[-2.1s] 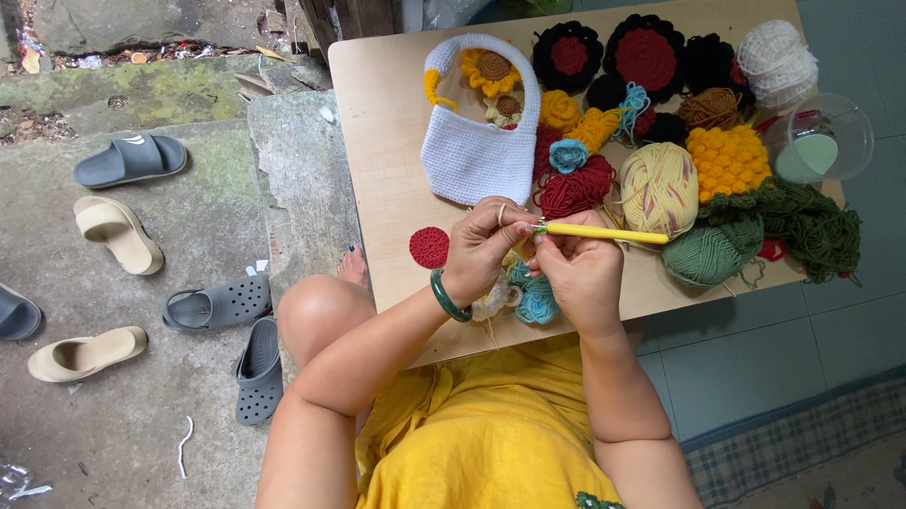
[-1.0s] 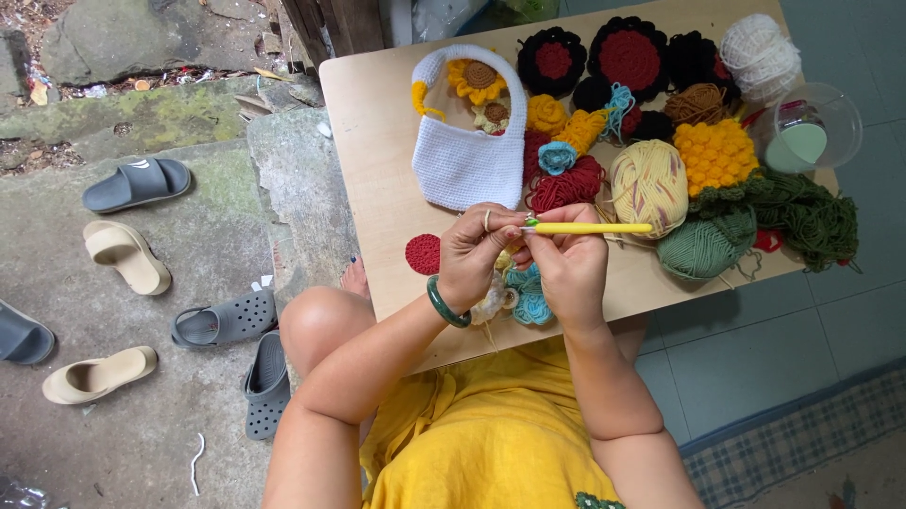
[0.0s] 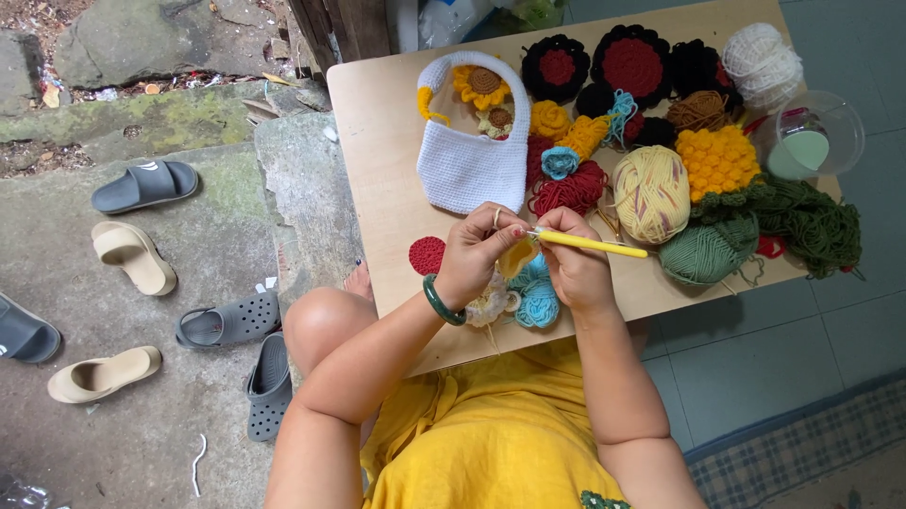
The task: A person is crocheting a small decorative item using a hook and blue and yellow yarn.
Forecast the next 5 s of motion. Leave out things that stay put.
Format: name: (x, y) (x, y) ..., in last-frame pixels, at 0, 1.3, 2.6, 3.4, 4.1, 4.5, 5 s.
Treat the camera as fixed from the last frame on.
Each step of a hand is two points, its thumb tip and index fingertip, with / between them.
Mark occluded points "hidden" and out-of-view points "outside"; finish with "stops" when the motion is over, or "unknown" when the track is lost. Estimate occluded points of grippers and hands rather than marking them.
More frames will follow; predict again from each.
yellow-handled crochet hook: (586, 243) (587, 279) (582, 260) (556, 290) (587, 286) (605, 274) (584, 305)
pale yellow crochet piece with green stitch marker: (520, 254) (521, 271) (516, 276) (519, 286) (537, 282) (520, 295) (524, 281)
left hand: (523, 226)/(527, 226) (535, 252)/(536, 256) (530, 237)/(531, 241) (520, 265)/(506, 184) (537, 264)/(528, 208) (526, 273)/(534, 213) (526, 267)/(525, 200)
right hand: (538, 231)/(539, 233) (552, 246)/(555, 255) (542, 249)/(548, 242) (527, 274)/(537, 265) (574, 276)/(572, 274) (587, 276)/(586, 274) (549, 286)/(546, 275)

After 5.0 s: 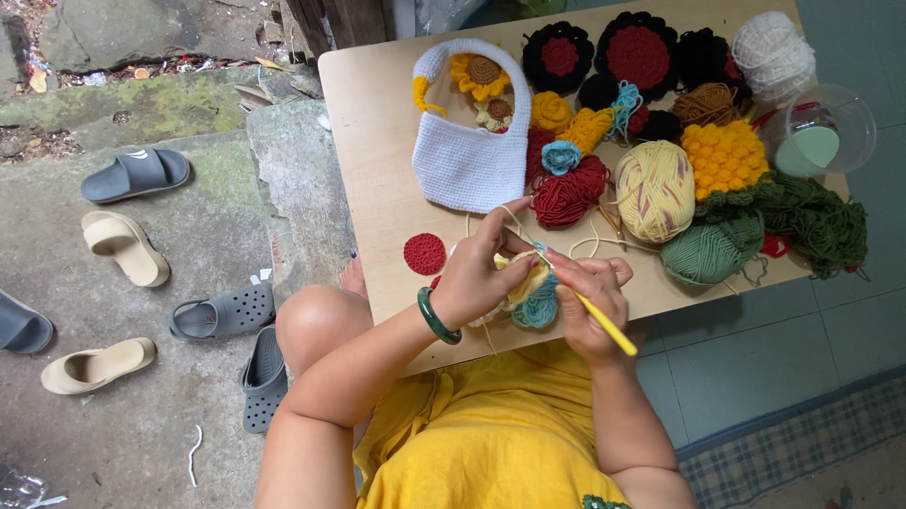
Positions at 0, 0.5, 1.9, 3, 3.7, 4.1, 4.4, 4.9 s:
yellow-handled crochet hook: (589, 305) (592, 326) (621, 330) (630, 298) (584, 351) (633, 330) (619, 323) (618, 339)
pale yellow crochet piece with green stitch marker: (527, 280) (539, 300) (524, 298) (529, 314) (546, 306) (535, 302) (540, 301) (531, 305)
left hand: (530, 265)/(530, 195) (544, 288)/(546, 227) (537, 292)/(555, 228) (537, 295)/(554, 240) (553, 290)/(548, 227) (535, 291)/(558, 220) (546, 288)/(553, 218) (553, 300)/(553, 224)
right hand: (553, 285)/(550, 273) (562, 311)/(559, 298) (592, 325)/(577, 318) (611, 301)/(595, 299) (554, 317)/(556, 318) (604, 328)/(584, 315) (597, 318)/(580, 306) (591, 329)/(578, 324)

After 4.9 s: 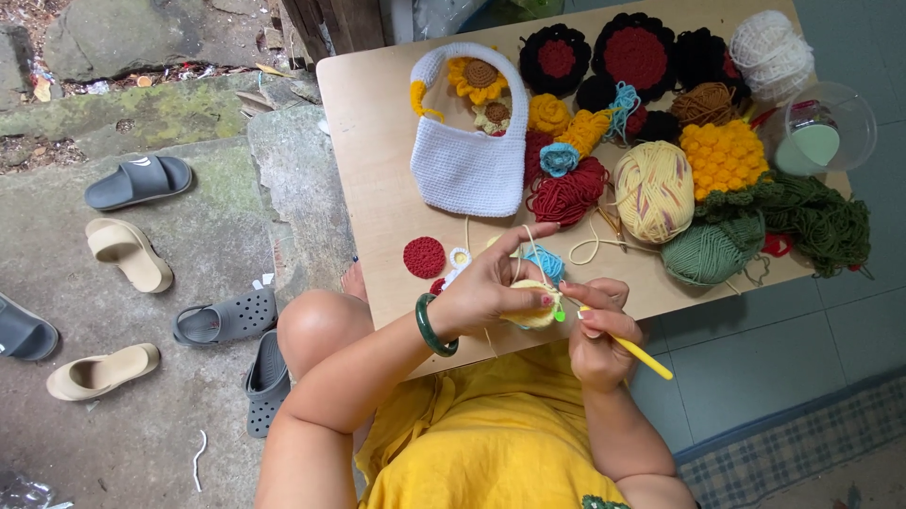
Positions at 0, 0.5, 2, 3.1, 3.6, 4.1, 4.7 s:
yellow-handled crochet hook: (619, 339) (631, 308) (634, 336) (639, 322) (630, 310) (624, 342) (635, 333)
left hand: (552, 302)/(552, 225) (545, 312)/(564, 247) (540, 299)/(553, 229) (538, 309)/(562, 247) (547, 301)/(552, 237) (539, 289)/(545, 235) (542, 299)/(554, 237)
right hand: (592, 330)/(578, 325) (623, 310)/(611, 304) (609, 336)/(590, 321) (628, 327)/(606, 320) (618, 306)/(600, 303) (592, 333)/(573, 322) (610, 333)/(589, 322)

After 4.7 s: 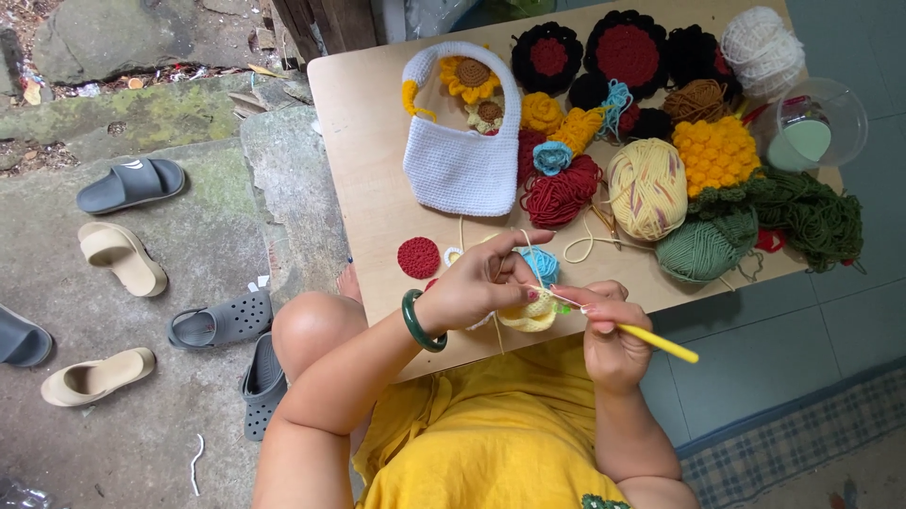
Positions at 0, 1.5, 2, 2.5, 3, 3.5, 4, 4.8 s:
yellow-handled crochet hook: (630, 329) (622, 314) (635, 314) (608, 348) (624, 316) (620, 341) (620, 299) (630, 307)
pale yellow crochet piece with green stitch marker: (528, 312) (535, 310) (532, 316) (548, 315) (544, 307) (536, 310) (529, 312) (534, 318)
left hand: (537, 297)/(548, 235) (544, 301)/(546, 240) (537, 296)/(545, 245) (549, 303)/(553, 247) (546, 297)/(552, 234) (549, 307)/(557, 245) (536, 308)/(558, 255) (535, 299)/(546, 247)
right hand: (604, 329)/(584, 319) (606, 309)/(590, 305) (611, 318)/(592, 311) (579, 340)/(572, 326) (605, 313)/(584, 306) (594, 333)/(581, 326) (615, 303)/(599, 297) (617, 312)/(599, 309)

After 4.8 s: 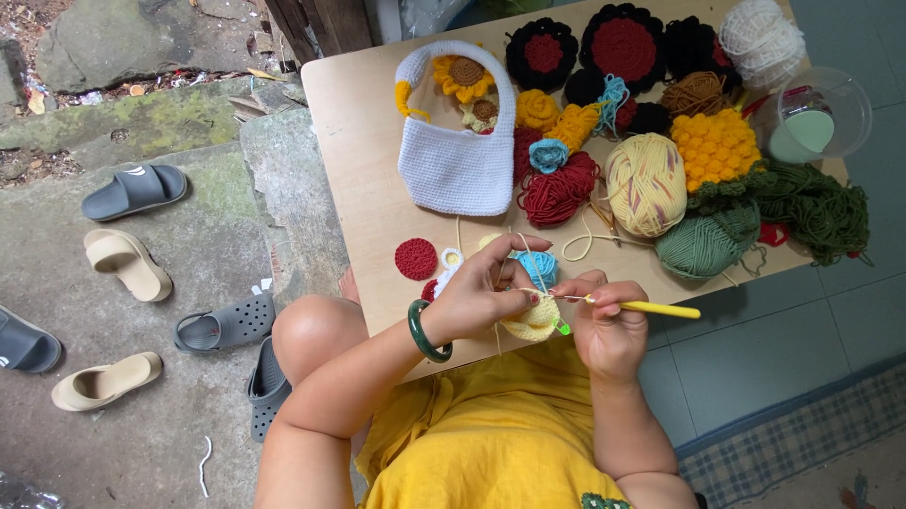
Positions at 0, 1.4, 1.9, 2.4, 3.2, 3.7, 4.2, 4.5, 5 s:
yellow-handled crochet hook: (628, 305) (583, 363) (629, 311) (623, 305) (575, 353) (635, 309) (607, 362) (627, 340) (622, 317)
pale yellow crochet piece with green stitch marker: (532, 317) (540, 313) (518, 310) (538, 311) (547, 302) (544, 313) (545, 317) (525, 302) (539, 313)
left hand: (532, 298)/(543, 246) (556, 315)/(560, 250) (527, 300)/(550, 248) (541, 303)/(543, 239) (554, 298)/(547, 234) (544, 301)/(554, 236) (558, 315)/(562, 255) (537, 298)/(547, 238) (546, 308)/(551, 248)
right hand: (614, 310)/(597, 307) (545, 338)/(550, 339) (623, 314)/(602, 307) (610, 304)/(596, 302) (550, 328)/(555, 321) (628, 313)/(607, 305) (583, 343)/(572, 340) (606, 337)/(593, 327) (607, 314)/(589, 305)

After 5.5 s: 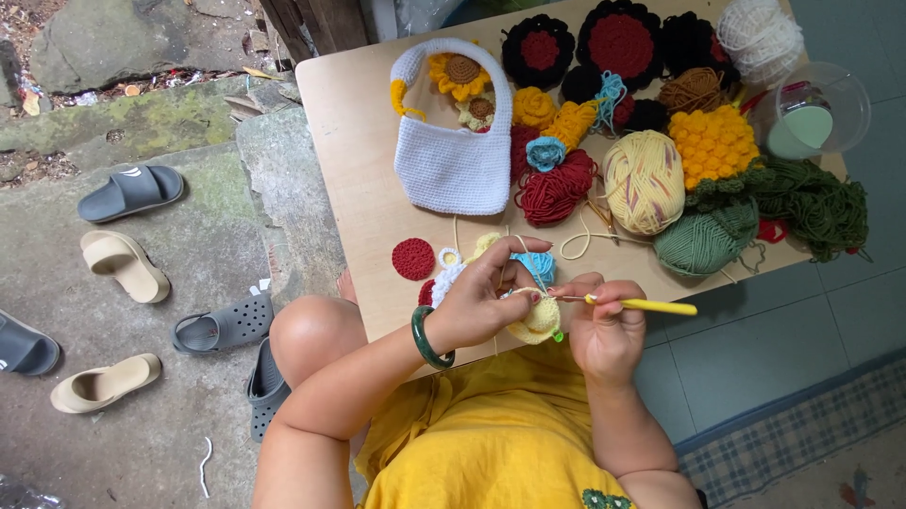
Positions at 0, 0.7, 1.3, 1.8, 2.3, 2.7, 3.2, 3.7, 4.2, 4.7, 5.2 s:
yellow-handled crochet hook: (627, 304) (606, 343) (583, 356) (648, 318) (585, 368) (623, 349) (626, 317) (617, 295) (626, 340) (608, 353) (630, 307)
pale yellow crochet piece with green stitch marker: (535, 318) (548, 314) (554, 306) (550, 311) (545, 317) (527, 304) (533, 313) (543, 321) (541, 308) (552, 317) (545, 312)
left hand: (535, 299)/(544, 245) (548, 298)/(549, 245) (553, 301)/(545, 233) (549, 301)/(553, 233) (562, 322)/(563, 249) (544, 301)/(544, 233) (545, 308)/(552, 250) (542, 299)/(550, 243) (535, 289)/(542, 235) (546, 303)/(547, 243) (543, 296)/(550, 231)
right hand: (617, 307)/(595, 303) (583, 337)/(574, 320) (558, 329)/(560, 326) (635, 318)/(614, 310) (548, 337)/(555, 341) (597, 345)/(585, 333) (611, 315)/(592, 308) (617, 297)/(600, 295) (593, 336)/(585, 323) (580, 345)/(575, 328) (624, 307)/(604, 298)

